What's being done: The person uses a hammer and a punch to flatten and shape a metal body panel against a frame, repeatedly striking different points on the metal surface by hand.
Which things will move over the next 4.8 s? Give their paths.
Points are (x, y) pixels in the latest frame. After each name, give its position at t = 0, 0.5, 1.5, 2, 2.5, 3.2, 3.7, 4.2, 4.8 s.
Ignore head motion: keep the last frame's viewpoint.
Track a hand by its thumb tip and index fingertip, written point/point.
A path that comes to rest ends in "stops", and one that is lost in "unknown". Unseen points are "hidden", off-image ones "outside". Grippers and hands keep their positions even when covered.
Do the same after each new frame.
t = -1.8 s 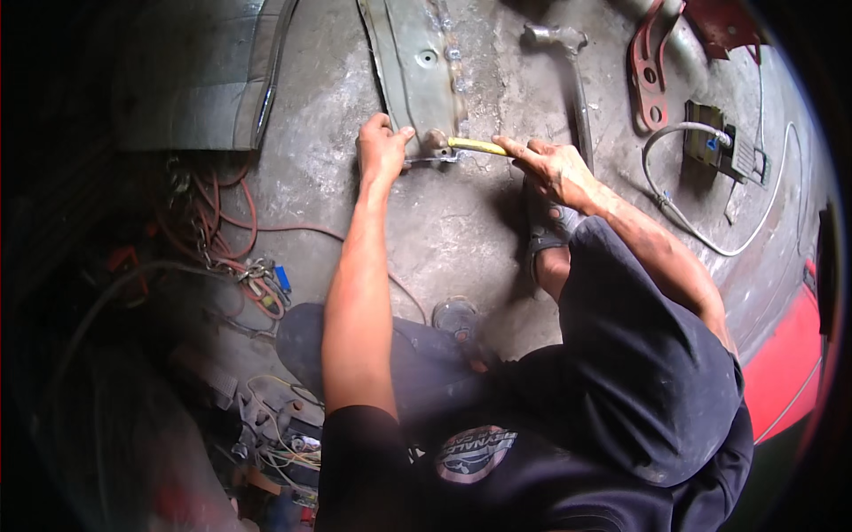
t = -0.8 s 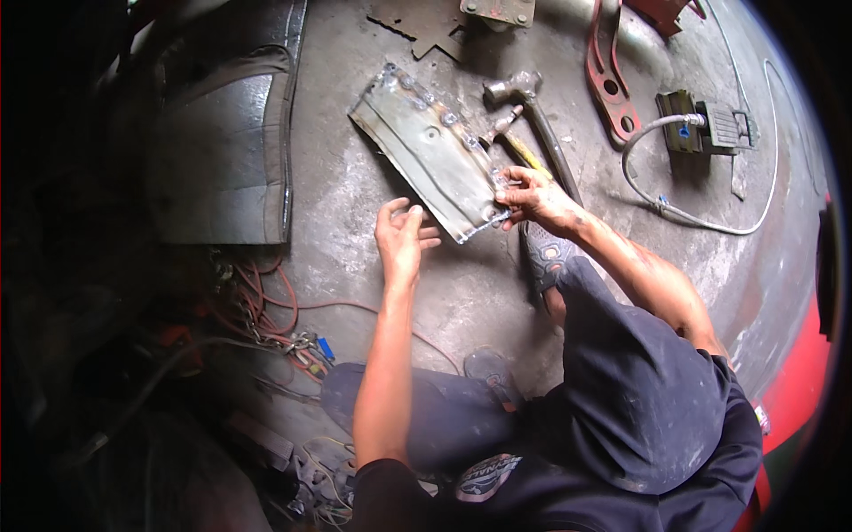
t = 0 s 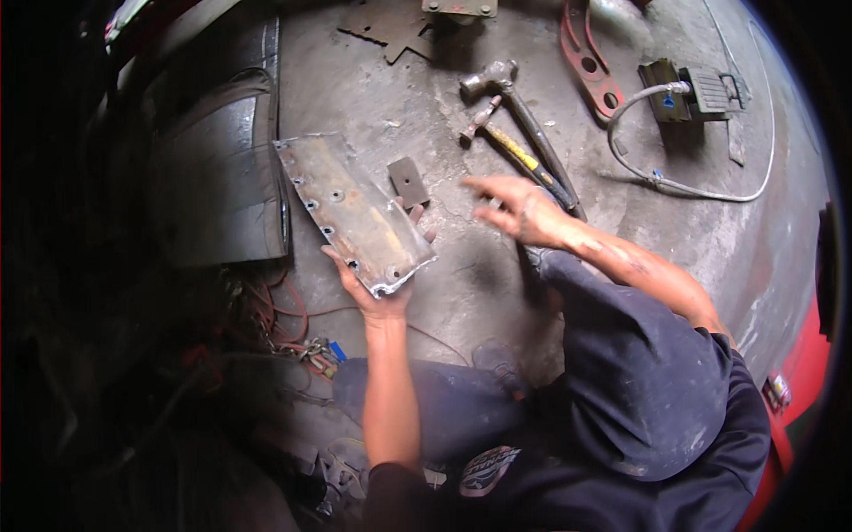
yellow-handled hammer: (516, 152) (511, 144) (713, 422) (706, 470) (797, 406) hidden hidden hidden hidden
left hand: (323, 252)/(366, 199) (376, 258)/(367, 234) outside unknown
right hand: (481, 213)/(467, 179) (534, 171)/(534, 157) (702, 430)/(701, 432) (692, 484)/(693, 475) (780, 421)/(782, 415) unknown

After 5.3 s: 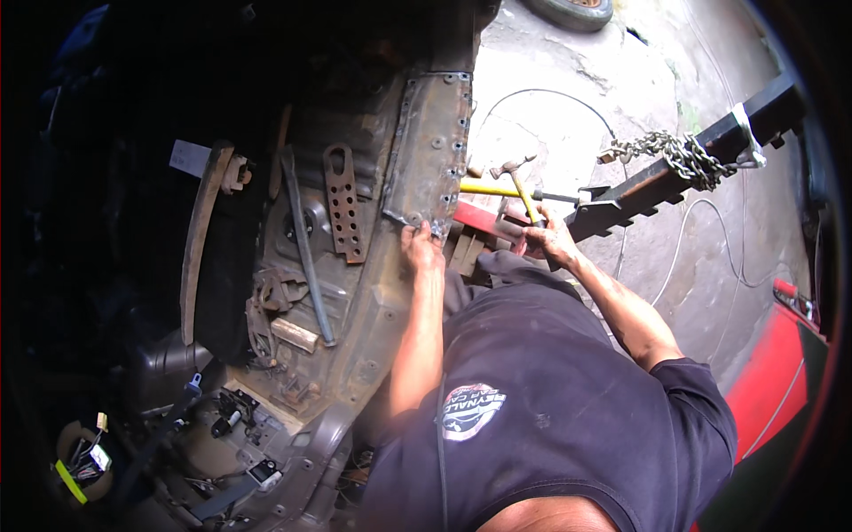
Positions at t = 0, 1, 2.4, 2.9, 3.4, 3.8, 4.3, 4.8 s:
gray sheet-metal panel with holes: (429, 152) (432, 152) (444, 163) stops
yellow-handled hammer: (528, 205) (519, 207) (522, 199) (518, 210) (518, 206) (515, 205) (516, 205) (508, 200)
left hand: (426, 221)/(416, 226) (422, 217)/(422, 234) (352, 227)/(356, 228) outside outside unknown
right hand: (527, 231)/(526, 211) (517, 235)/(516, 216) (508, 213)/(516, 205) (508, 224)/(514, 218) (508, 223)/(515, 215) (504, 222)/(511, 215) (506, 223)/(511, 215) (499, 223)/(505, 210)

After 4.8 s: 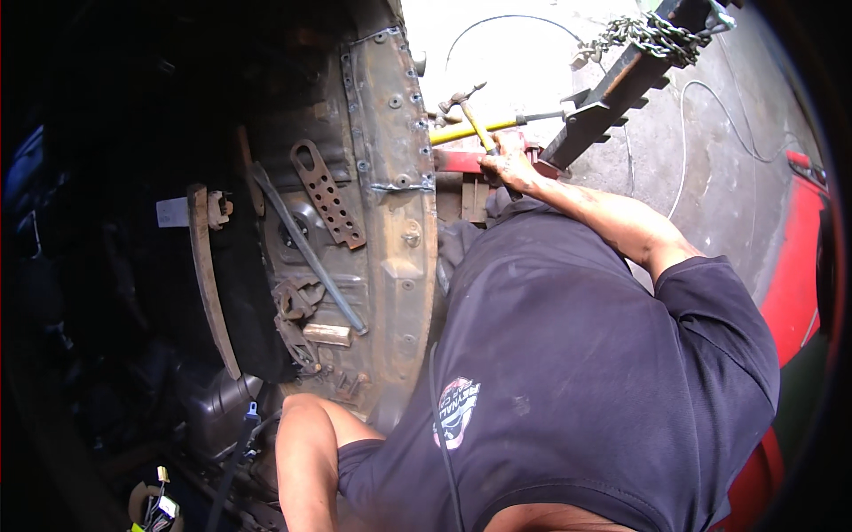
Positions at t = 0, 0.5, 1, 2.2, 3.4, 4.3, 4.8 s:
gray sheet-metal panel with holes: (387, 110) (387, 110) (387, 110) (387, 110) (387, 110) (387, 110) (365, 98)
yellow-handled hammer: (483, 134) (474, 136) (501, 130) (410, 71) (412, 69) (429, 77) (426, 81)
left hand: outside outside (618, 472)/(622, 456) (419, 151)/(390, 119) (417, 151)/(389, 120) (419, 151)/(389, 119) (411, 181)/(376, 171)
right hand: (482, 160)/(485, 146) (471, 157)/(476, 139) (495, 151)/(499, 143) (445, 91)/(423, 67) (438, 85)/(423, 64) (433, 98)/(442, 89) (418, 105)/(429, 92)

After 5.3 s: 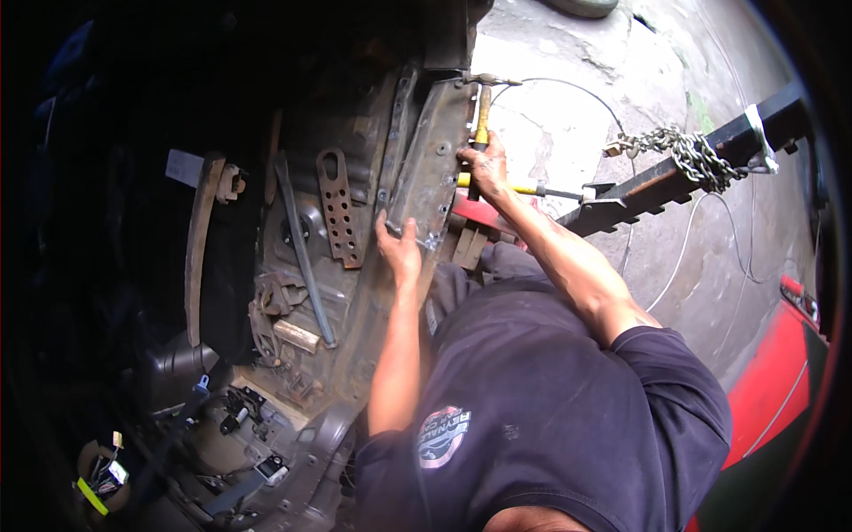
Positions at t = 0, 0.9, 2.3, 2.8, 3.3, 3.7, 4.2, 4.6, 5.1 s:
gray sheet-metal panel with holes: (431, 162) (356, 294) (385, 313) (367, 342) (384, 378) (379, 393) (371, 385) (368, 383) (367, 370)
yellow-handled hammer: (481, 133) (470, 188) (482, 219) (491, 215) (484, 216) (447, 280) (435, 334) (433, 325) (418, 318)
left hand: (409, 221)/(382, 210) (327, 353)/(326, 336) (372, 343)/(368, 346) (359, 372)/(357, 372) (373, 406)/(369, 407) (365, 416)/(364, 414) (355, 405)/(348, 409) (353, 401)/(346, 406) (355, 390)/(348, 397)
right hand: (459, 152)/(470, 138) (463, 219)/(467, 201) (487, 242)/(488, 229) (495, 240)/(496, 230) (485, 236)/(488, 224) (462, 305)/(461, 284) (442, 356)/(445, 338) (440, 349)/(446, 331) (434, 342)/(434, 321)

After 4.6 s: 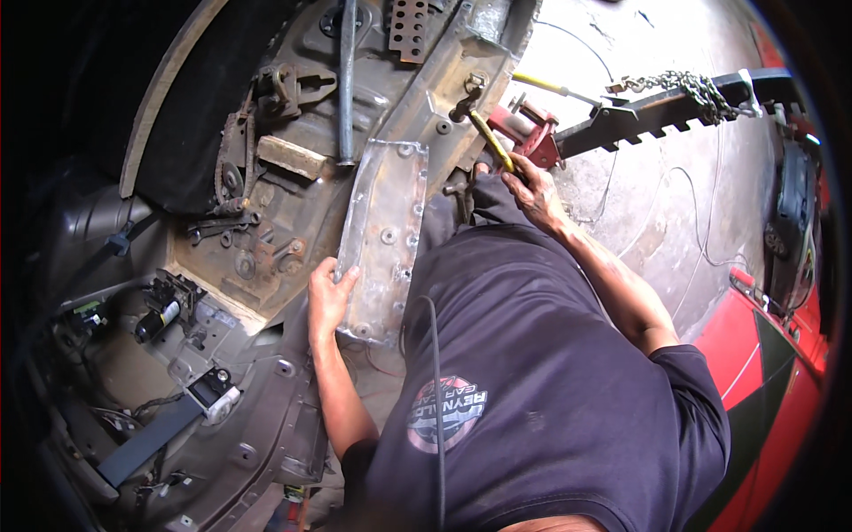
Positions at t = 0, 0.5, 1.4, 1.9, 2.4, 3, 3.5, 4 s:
gray sheet-metal panel with holes: (382, 239) (387, 217) (409, 228) (390, 221) (393, 163) (496, 11) stops
yellow-handled hammer: (497, 146) (479, 135) (513, 106) (536, 140) (544, 152) (571, 90) (543, 29) (535, 29)
left hand: (356, 269)/(343, 279) (364, 247)/(352, 260) (395, 267)/(387, 280) (369, 253)/(361, 258) (372, 200)/(362, 201) (472, 25)/(463, 27) (477, 8)/(466, 12) (475, 17)/(460, 12)
right hand: (506, 175)/(507, 159) (500, 164)/(496, 143) (531, 130)/(523, 111) (538, 169)/(539, 156) (541, 177)/(545, 164) (566, 109)/(564, 104) (530, 34)/(534, 37) (515, 30)/(524, 36)

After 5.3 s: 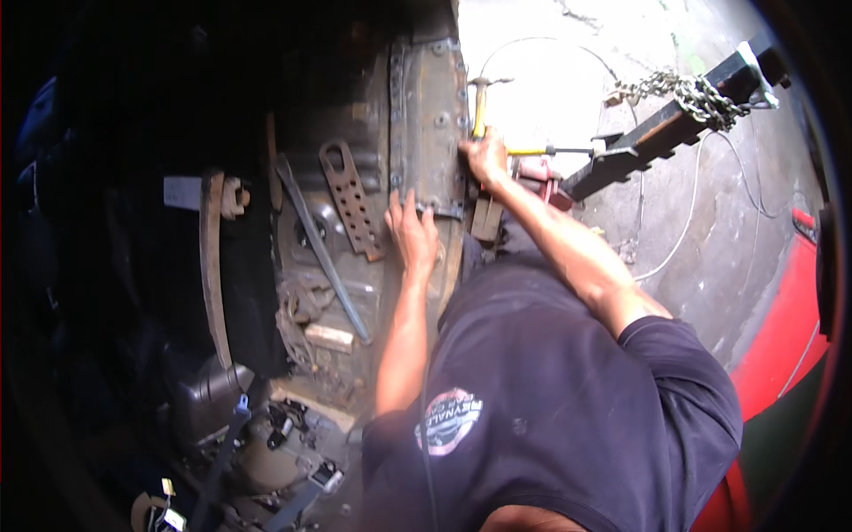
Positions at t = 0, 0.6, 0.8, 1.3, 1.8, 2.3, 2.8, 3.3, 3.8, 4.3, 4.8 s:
yellow-handled hammer: (479, 126) (489, 122) (487, 121) (488, 120) (490, 122) (493, 125) (492, 113) (486, 114) (486, 115) stops
left hand: (428, 214)/(409, 195) (425, 207)/(428, 206) (426, 205)/(428, 207) (427, 204)/(428, 207) (432, 208)/(428, 208) (430, 208)/(426, 208) (433, 204)/(429, 204) (431, 203)/(429, 206) (427, 201)/(427, 205) (425, 201)/(425, 209) (431, 198)/(408, 179)

